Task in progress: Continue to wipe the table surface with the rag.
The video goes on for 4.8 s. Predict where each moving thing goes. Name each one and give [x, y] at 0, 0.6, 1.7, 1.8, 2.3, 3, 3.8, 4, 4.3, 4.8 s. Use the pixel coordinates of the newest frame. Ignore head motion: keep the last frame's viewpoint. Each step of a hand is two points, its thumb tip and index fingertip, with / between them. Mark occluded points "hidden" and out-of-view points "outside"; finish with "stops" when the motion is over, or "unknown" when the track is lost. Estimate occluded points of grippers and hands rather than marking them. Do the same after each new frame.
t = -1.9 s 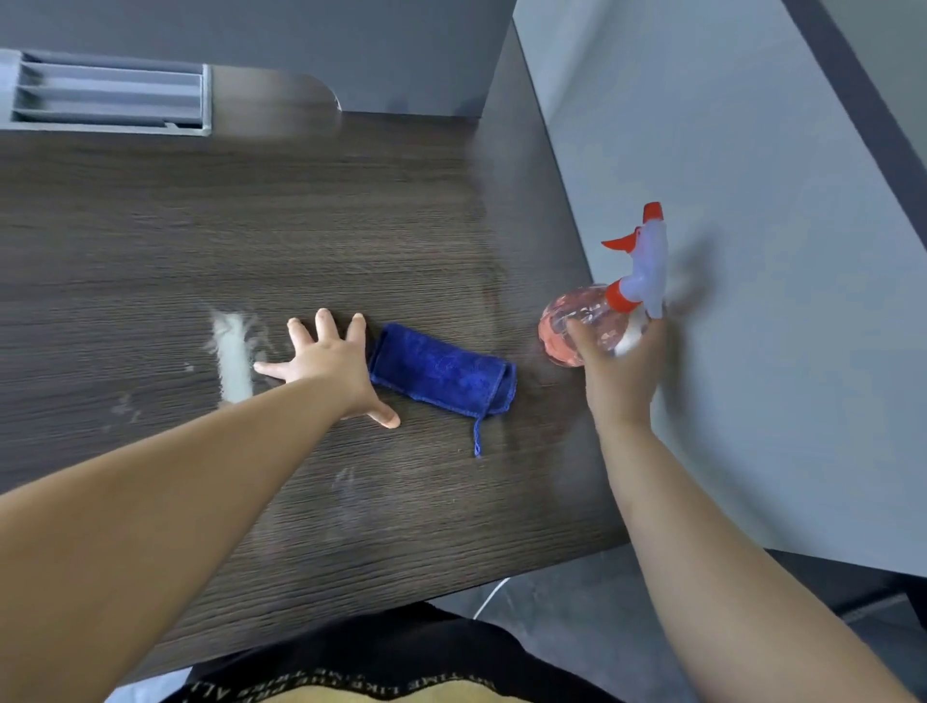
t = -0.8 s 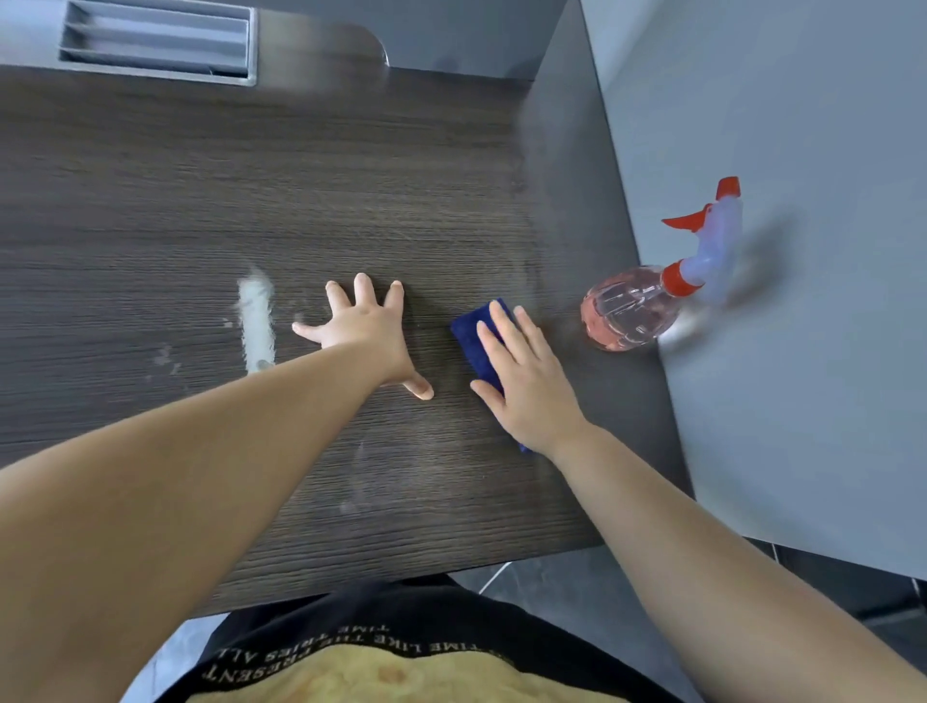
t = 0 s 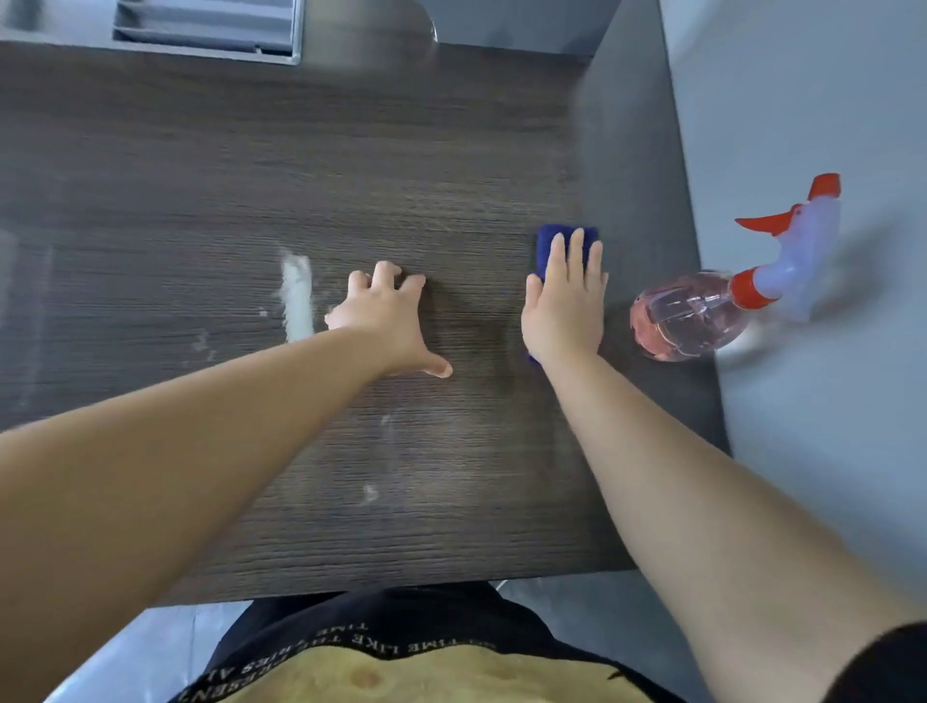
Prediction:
blue rag: [562, 254] [446, 242] [535, 188] [500, 197] [467, 305] [564, 436] [286, 461] [447, 370] [267, 449] [296, 379]
left hand: [452, 373]/[419, 274] [387, 337]/[339, 223] [384, 334]/[336, 220] [385, 334]/[338, 221] [372, 347]/[356, 282] [327, 459]/[344, 392] [226, 462]/[221, 369] [219, 471]/[225, 369] [216, 478]/[222, 370] [183, 358]/[188, 309]
right hand: [538, 275]/[564, 233] [448, 286]/[440, 241] [528, 214]/[541, 173] [476, 220]/[502, 180] [443, 339]/[467, 290] [543, 462]/[566, 418] [297, 514]/[284, 459] [427, 394]/[456, 350] [288, 499]/[269, 448] [319, 418]/[299, 375]

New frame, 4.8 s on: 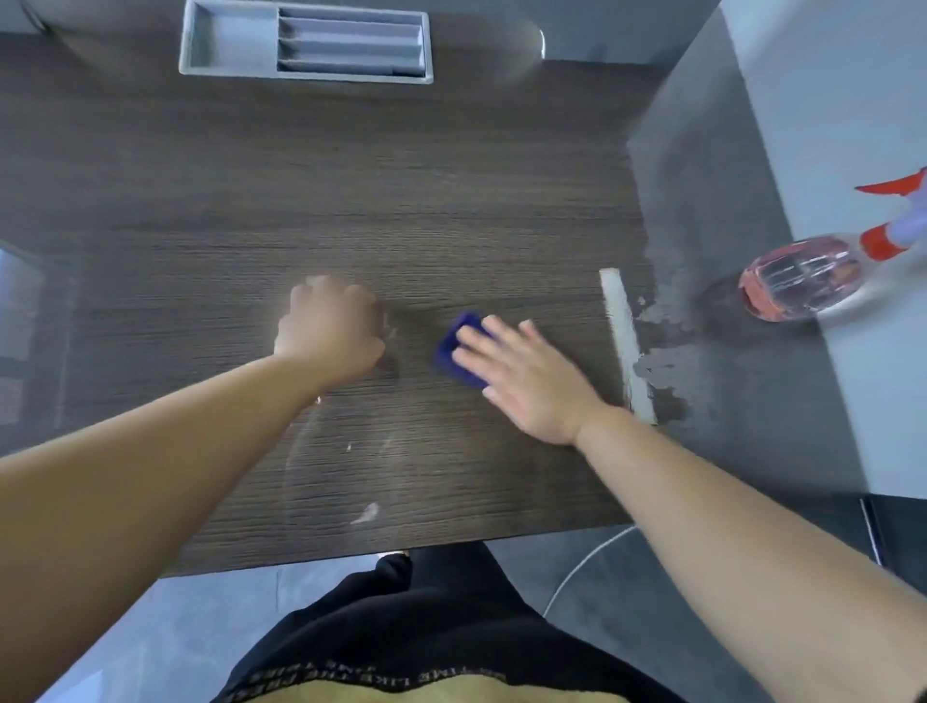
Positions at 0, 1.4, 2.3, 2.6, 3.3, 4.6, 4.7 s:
blue rag: [465, 349] [471, 204] [386, 233] [424, 149] [282, 232] [446, 302] [327, 340]
left hand: [376, 332]/[370, 292] [426, 310]/[364, 232] [392, 294]/[347, 243] [312, 298]/[232, 224] [296, 311]/[214, 236] [291, 387]/[271, 336] [276, 392]/[259, 339]
right hand: [488, 382]/[462, 347] [492, 229]/[466, 202] [411, 267]/[381, 239] [404, 181]/[416, 136] [309, 265]/[275, 235] [405, 330]/[444, 290] [311, 398]/[324, 339]

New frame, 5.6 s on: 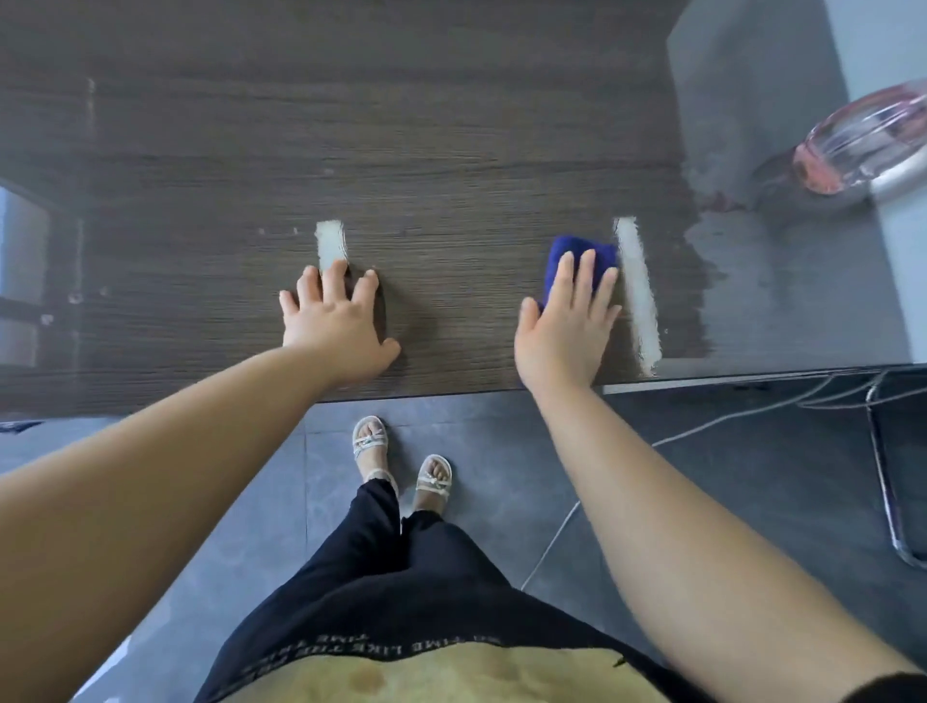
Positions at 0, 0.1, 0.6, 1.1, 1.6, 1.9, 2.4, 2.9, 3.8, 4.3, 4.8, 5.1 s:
blue rag: [577, 261] [463, 280] [461, 276] [429, 230] [362, 199] [285, 219] [350, 131] [340, 75] [236, 44] [195, 8] [140, 44] outside
left hand: [396, 338]/[367, 266] [392, 339]/[367, 265] [337, 303]/[345, 262] [183, 312]/[135, 251] [181, 325]/[149, 252] [165, 324]/[146, 251] [169, 324]/[134, 242] [174, 199]/[94, 112] [169, 197]/[103, 121] [80, 174]/outside stops
right hand: [534, 299]/[570, 251] [448, 339]/[454, 280] [421, 331]/[455, 275] [386, 266]/[426, 218] [322, 241]/[356, 194] [299, 258]/[287, 219] [347, 169]/[350, 120] [342, 115]/[340, 68] [262, 76]/[236, 49] [219, 38]/[194, 3] [167, 71]/[144, 49] [66, 41]/outside

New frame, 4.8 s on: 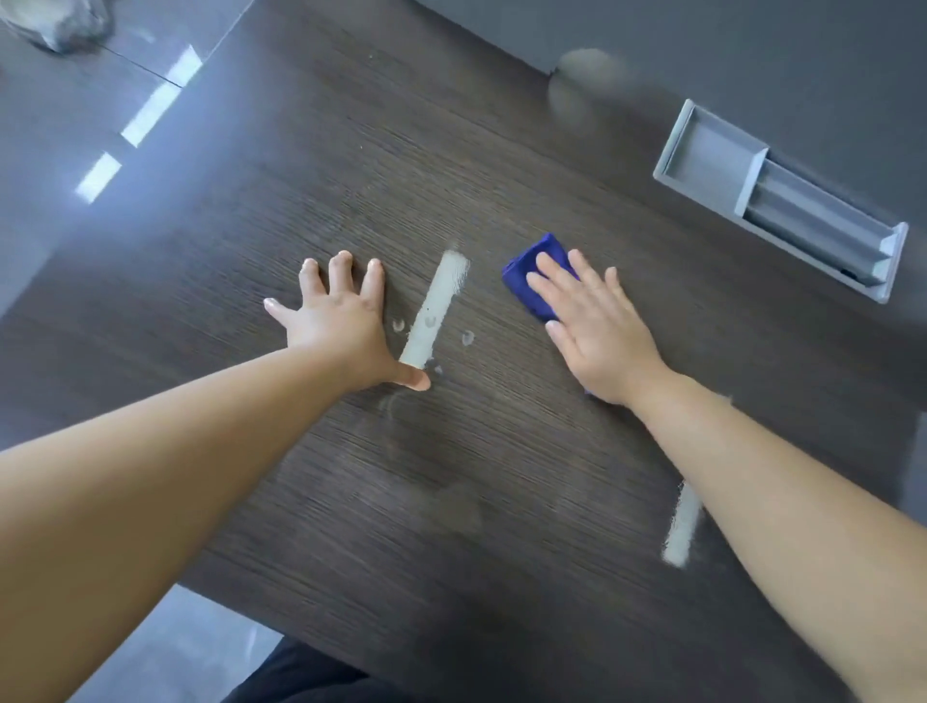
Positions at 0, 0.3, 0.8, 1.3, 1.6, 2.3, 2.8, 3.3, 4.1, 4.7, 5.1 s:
blue rag: [537, 277] [499, 195] [508, 160] [475, 154] [450, 236] [438, 224] [395, 293] [361, 367] [229, 537] [378, 589] [267, 535]
left hand: [432, 385]/[375, 256] [431, 384]/[373, 256] [431, 386]/[375, 259] [356, 381]/[292, 267] [357, 382]/[293, 267] [250, 361]/[265, 305] [167, 461]/[175, 400] [140, 481]/[145, 412] [153, 523]/[188, 457] [233, 551]/[228, 467] [175, 559]/[209, 476]
right hand: [550, 317]/[533, 275] [476, 244]/[493, 195] [480, 198]/[500, 151] [449, 195]/[464, 141] [472, 274]/[442, 235] [407, 260]/[430, 208] [376, 330]/[394, 272] [352, 406]/[360, 347] [242, 598]/[215, 543] [400, 644]/[369, 589] [271, 594]/[255, 531]

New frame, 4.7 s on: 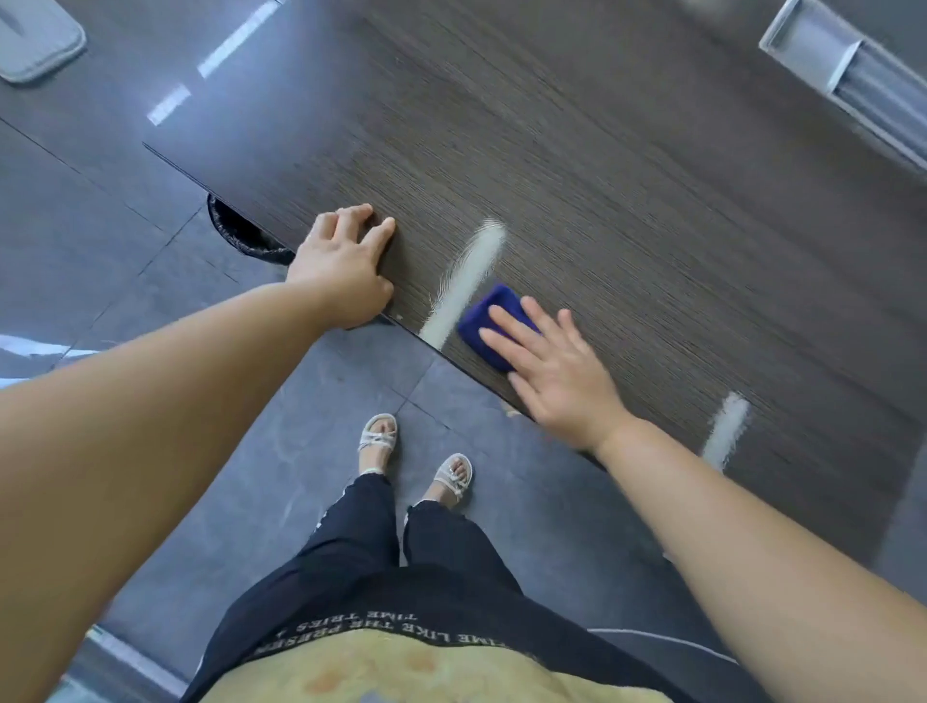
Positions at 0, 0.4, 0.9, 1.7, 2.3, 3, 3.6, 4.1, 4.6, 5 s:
blue rag: [497, 326] [415, 264] [407, 235] [373, 274] [362, 235] [442, 296] [509, 333] [685, 460] [667, 451] [653, 434]
left hand: [385, 273]/[387, 210] [345, 260]/[375, 207] [306, 270]/[344, 209] [314, 289]/[345, 210] [301, 267]/[323, 198] [360, 315]/[385, 279] [441, 357]/[471, 317] [521, 426]/[562, 373] [544, 431]/[562, 370] [594, 465]/[618, 404]
right hand: [510, 371]/[486, 330] [411, 312]/[402, 264] [393, 277]/[400, 222] [347, 317]/[366, 233] [337, 307]/[354, 226] [422, 367]/[437, 291] [462, 402]/[498, 326] [625, 503]/[684, 447] [624, 509]/[672, 447] [604, 491]/[653, 430]

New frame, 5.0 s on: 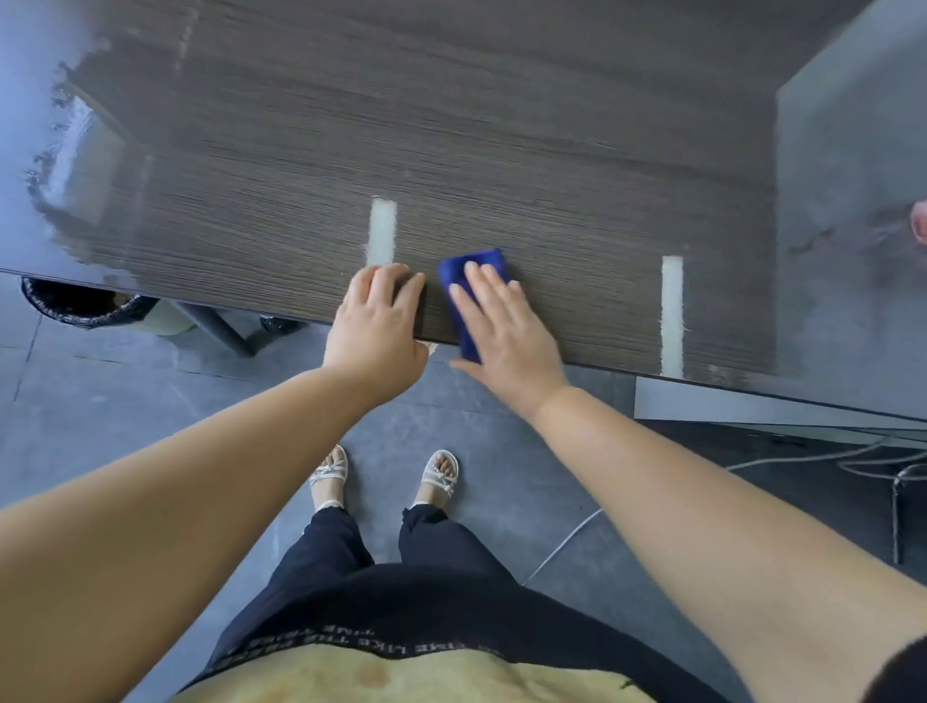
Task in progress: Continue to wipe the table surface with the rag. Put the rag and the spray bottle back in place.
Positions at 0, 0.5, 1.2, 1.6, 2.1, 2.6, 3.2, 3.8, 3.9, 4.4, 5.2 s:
blue rag: [471, 290] [721, 340] [733, 342] [629, 322] [774, 347] [521, 303] [543, 295] [772, 277] [823, 279] outside [890, 119]
pink spray bottle with red trigger: [918, 222] [918, 222] [918, 222] [918, 222] [918, 222] [918, 222] [918, 222] [918, 222] [918, 222] outside outside
left hand: [410, 339]/[412, 275] [527, 352]/[540, 290] [522, 353]/[537, 288] [605, 359]/[608, 292] [614, 356]/[620, 293] [468, 321]/[468, 267] [520, 213]/[502, 251] [762, 212]/[763, 192] [814, 203]/[791, 184] outside [843, 75]/[800, 25]
right hand: [459, 365]/[463, 285] [687, 404]/[724, 328] [704, 405]/[734, 328] [613, 391]/[626, 318] [734, 411]/[769, 338] [517, 371]/[511, 307] [514, 280]/[514, 228] [778, 278]/[786, 262] [830, 275]/[840, 260] outside [911, 98]/[911, 98]

